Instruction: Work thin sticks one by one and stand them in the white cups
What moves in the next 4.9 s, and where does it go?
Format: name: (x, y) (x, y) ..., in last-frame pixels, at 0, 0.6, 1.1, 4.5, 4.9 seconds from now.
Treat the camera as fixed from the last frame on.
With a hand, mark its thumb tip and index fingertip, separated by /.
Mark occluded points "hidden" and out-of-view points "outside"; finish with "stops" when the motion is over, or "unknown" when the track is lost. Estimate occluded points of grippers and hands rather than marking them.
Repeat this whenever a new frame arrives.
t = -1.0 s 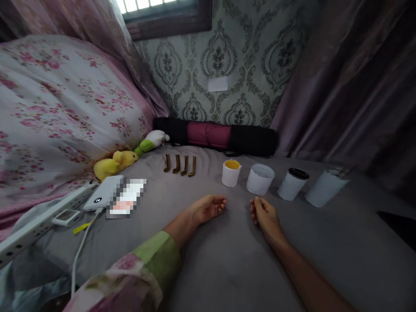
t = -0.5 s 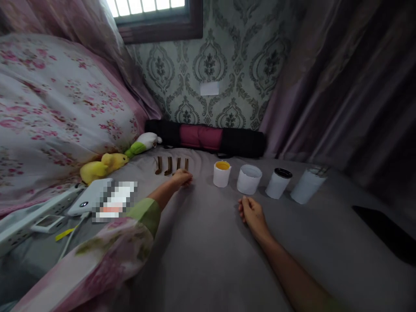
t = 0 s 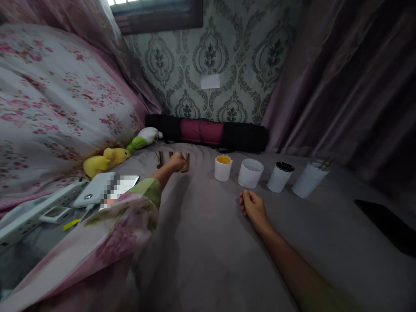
left hand: (185, 164)/(185, 164) (185, 167)/(187, 166) (187, 167)/(187, 166) (195, 168)/(196, 167) (198, 169)/(198, 167)

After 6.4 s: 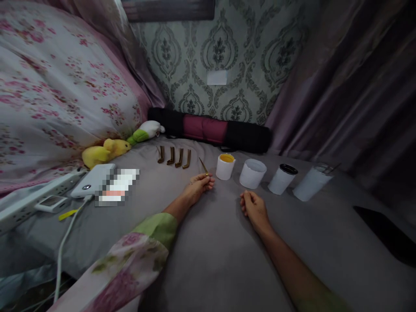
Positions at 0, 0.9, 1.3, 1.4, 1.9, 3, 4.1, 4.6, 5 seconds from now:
thin brown stick: (204, 167) (212, 167) (219, 166) (220, 167) (237, 175) (241, 187) (243, 186) stops
left hand: (211, 178)/(213, 176) (217, 188)/(220, 185) (219, 191)/(224, 187) (220, 193)/(225, 188) (225, 199)/(232, 195) (224, 201)/(234, 198) (228, 197)/(230, 198) (225, 195)/(229, 198) (226, 199)/(229, 199)
right hand: (245, 191)/(241, 197) (245, 190)/(241, 197) (244, 189)/(240, 197) (244, 189)/(240, 197) (247, 188)/(242, 195) (244, 186)/(237, 188) stops

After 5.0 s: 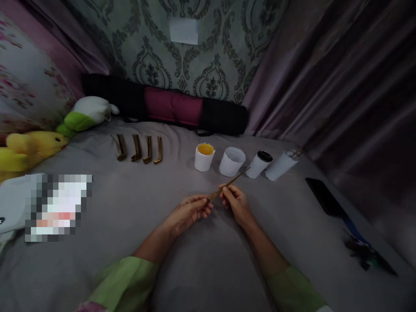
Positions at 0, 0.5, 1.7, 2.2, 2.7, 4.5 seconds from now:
thin brown stick: (228, 184) (229, 185) (235, 188) (278, 177) (325, 153) (309, 144)
right hand: (225, 189)/(220, 188) (232, 185)/(226, 182) (262, 172)/(255, 175) (320, 165)/(309, 168) (381, 143)/(372, 145) (316, 132)/(310, 137)

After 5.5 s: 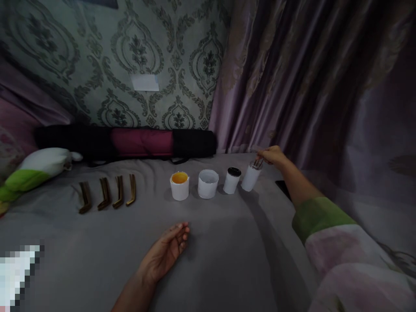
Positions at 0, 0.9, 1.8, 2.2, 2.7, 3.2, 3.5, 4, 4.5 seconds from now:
left hand: (183, 227)/(186, 224) (184, 228)/(187, 224) (183, 227)/(186, 224) (182, 227)/(186, 224) (180, 227)/(183, 225) (180, 230)/(182, 225) (179, 228)/(182, 224) (161, 206)/(162, 206) (137, 202)/(139, 201)

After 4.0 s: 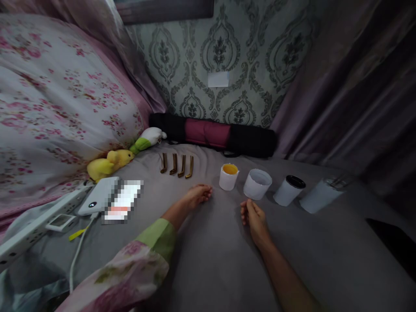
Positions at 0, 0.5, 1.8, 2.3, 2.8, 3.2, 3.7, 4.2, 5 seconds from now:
left hand: (211, 188)/(212, 189) (194, 178)/(195, 178) (190, 175)/(191, 173) stops

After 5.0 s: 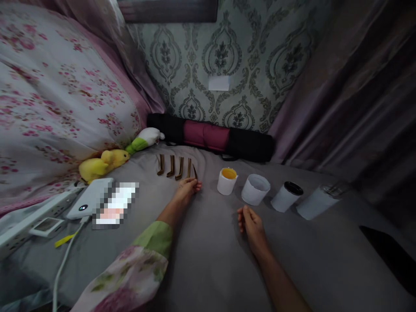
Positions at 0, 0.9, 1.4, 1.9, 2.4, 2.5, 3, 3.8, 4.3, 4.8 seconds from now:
thin brown stick: (195, 172) (200, 180) (207, 185) (216, 184) (229, 186) (231, 187) (240, 196) (244, 202) stops
left hand: (198, 181)/(197, 179) (206, 194)/(208, 190) (214, 201)/(214, 196) (221, 210)/(222, 203) (222, 214)/(229, 207) (222, 215)/(230, 209) (223, 221)/(233, 216) (224, 221)/(232, 218) (224, 221)/(230, 217) (228, 218)/(230, 217)

